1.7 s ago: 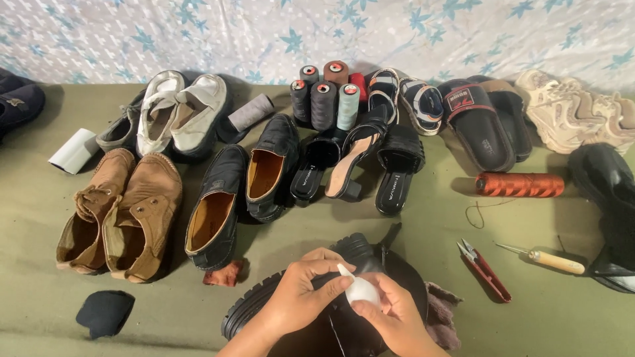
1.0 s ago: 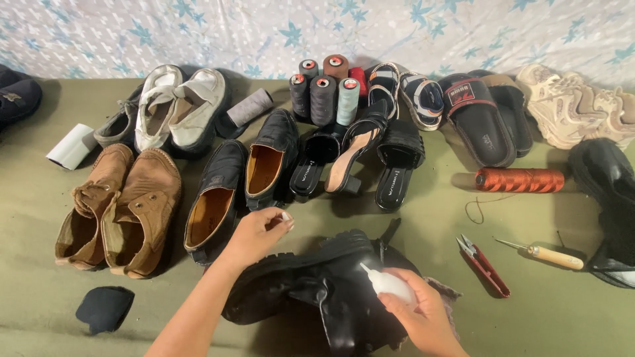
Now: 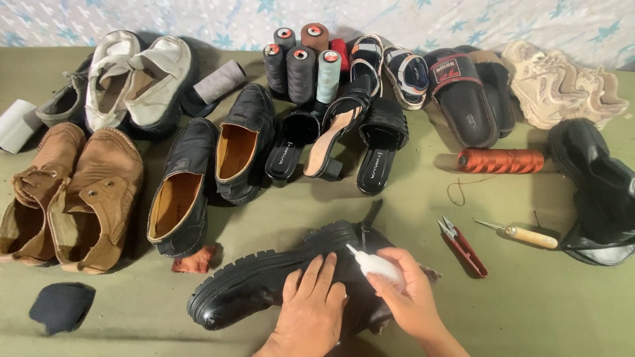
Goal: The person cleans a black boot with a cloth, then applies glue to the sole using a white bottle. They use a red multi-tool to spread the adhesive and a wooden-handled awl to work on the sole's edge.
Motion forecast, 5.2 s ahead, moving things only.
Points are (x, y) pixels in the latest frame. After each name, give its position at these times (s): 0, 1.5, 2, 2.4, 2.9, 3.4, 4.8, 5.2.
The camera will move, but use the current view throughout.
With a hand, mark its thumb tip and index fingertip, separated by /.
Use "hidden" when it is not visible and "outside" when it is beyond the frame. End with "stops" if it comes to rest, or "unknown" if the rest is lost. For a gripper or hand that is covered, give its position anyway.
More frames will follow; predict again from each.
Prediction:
white glue bottle: (379, 268) (370, 274) (368, 268) (375, 266) (372, 262) (365, 263) (380, 250) (372, 242)
black leather boot: (298, 283) (301, 296) (296, 291) (295, 289) (294, 286) (290, 285) stops
right hand: (370, 275)/(375, 257) (360, 280)/(368, 265) (359, 273)/(366, 259) (364, 271)/(373, 257) (364, 266)/(371, 253) (359, 266)/(366, 253) (370, 254)/(377, 242) (365, 247)/(370, 235)

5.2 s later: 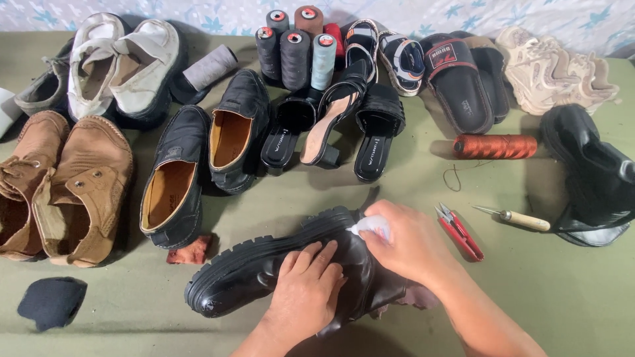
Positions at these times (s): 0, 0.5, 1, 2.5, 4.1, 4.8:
white glue bottle: (372, 228) (396, 212) (372, 221) (397, 211) (352, 210) (342, 216)
black leather boot: (294, 268) (296, 265) (295, 265) (299, 268) (302, 241) (302, 241)
left hand: (339, 277)/(334, 276) (336, 273)/(331, 274) (335, 274)/(333, 271) (348, 300)/(341, 298) (368, 219)/(357, 212) (355, 212)/(343, 210)
right hand: (366, 233)/(370, 221) (388, 220)/(395, 204) (357, 228)/(367, 217) (408, 208)/(395, 200) unknown

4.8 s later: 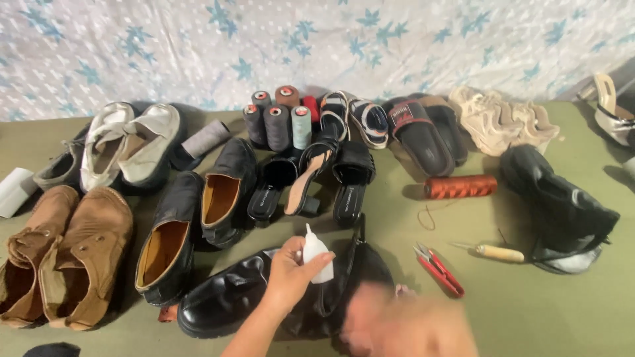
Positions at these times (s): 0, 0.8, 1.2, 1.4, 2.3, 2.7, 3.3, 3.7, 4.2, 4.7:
white glue bottle: (316, 258) (358, 276) (351, 280) (352, 280) (352, 279) (352, 282) (351, 280) (347, 279) stops
red thread snips: (439, 270) (409, 282) (378, 304) (379, 304) (379, 289) (374, 295) (378, 295) (378, 297) (373, 289) (435, 268)
left hand: (328, 253)/(318, 252) (366, 283)/(356, 279) (361, 291)/(367, 283) (362, 291)/(365, 287) (365, 280)/(346, 289) (361, 288)/(356, 289) (366, 288)/(350, 284) (366, 289)/(351, 282) (363, 283)/(367, 286) (354, 287)/(354, 292)
right hand: (397, 284)/(389, 316) (408, 262)/(406, 272) (370, 294)/(359, 269) (370, 292)/(357, 270) (374, 291)/(367, 263) (366, 294)/(355, 269) (372, 291)/(359, 263) (367, 289)/(350, 268) (363, 290)/(351, 270) (418, 268)/(413, 253)

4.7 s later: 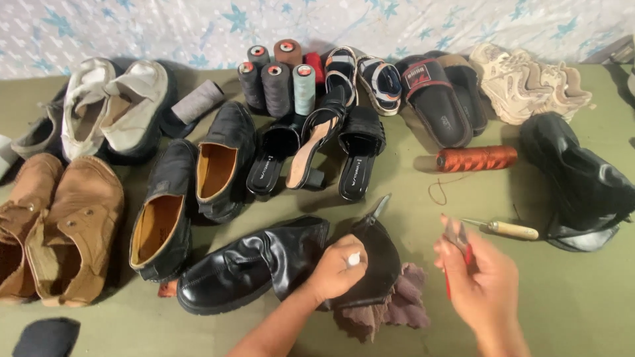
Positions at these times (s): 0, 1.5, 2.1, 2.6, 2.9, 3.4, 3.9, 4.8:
red thread snips: (456, 254) (381, 278) (382, 284) (398, 263) (378, 289) (378, 290) (382, 285) (384, 275)
left hand: (363, 268)/(364, 273) (373, 272)/(367, 271) (369, 274)/(355, 274) (363, 268)/(352, 270) (359, 264)/(354, 260) (365, 267)/(366, 258) (368, 268)/(370, 248) (372, 269)/(362, 262)
right hand: (435, 253)/(430, 236) (372, 280)/(361, 269) (369, 282)/(355, 265) (381, 272)/(374, 244) (366, 282)/(355, 251) (363, 281)/(351, 266) (366, 277)/(355, 252) (372, 275)/(366, 250)

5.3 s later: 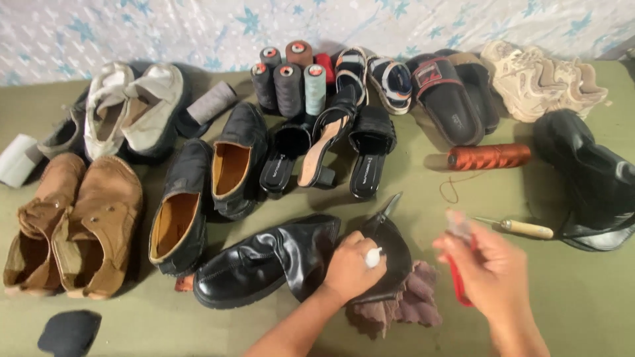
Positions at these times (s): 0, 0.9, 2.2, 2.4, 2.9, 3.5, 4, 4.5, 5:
red thread snips: (459, 260) (399, 280) (395, 272) (398, 270) (391, 281) (397, 275) (402, 286) stops
left hand: (381, 261)/(371, 260) (381, 268)/(374, 263) (383, 272)/(373, 267) (383, 269)/(372, 266) (374, 264)/(368, 260) (386, 267)/(382, 247) (387, 264)/(374, 251) (381, 268)/(372, 260) (384, 272)/(379, 265)
right hand: (438, 244)/(434, 229) (389, 274)/(376, 254) (387, 273)/(376, 253) (396, 270)/(386, 249) (378, 272)/(370, 244) (384, 263)/(373, 243) (397, 260)/(386, 239) (387, 276)/(377, 245) (387, 280)/(371, 250)

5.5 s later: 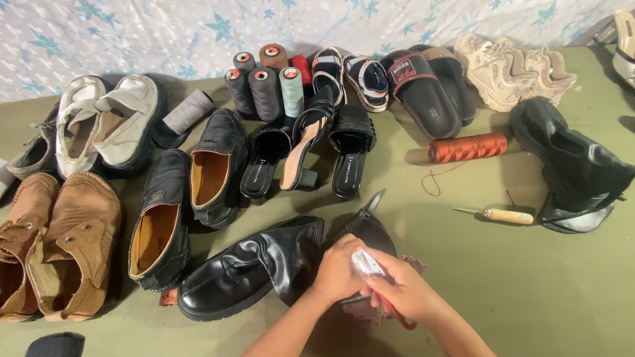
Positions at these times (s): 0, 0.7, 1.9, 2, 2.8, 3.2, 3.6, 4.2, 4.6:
red thread snips: (384, 287) (451, 247) (381, 280) (381, 280) (383, 284) (379, 279) (405, 264) (375, 275) (385, 250)
left hand: (366, 276)/(361, 266) (359, 268)/(359, 264) (366, 275)/(365, 270) (365, 278)/(362, 271) (364, 269)/(357, 269) (362, 274)/(354, 271) (355, 270)/(357, 266) (362, 268)/(349, 264) (362, 259)/(352, 260)
right hand: (370, 276)/(353, 251) (429, 241)/(421, 230) (368, 280)/(354, 253) (369, 279)/(353, 257) (370, 279)/(358, 251) (366, 279)/(348, 259) (391, 251)/(382, 226) (359, 273)/(346, 254) (366, 258)/(364, 239)

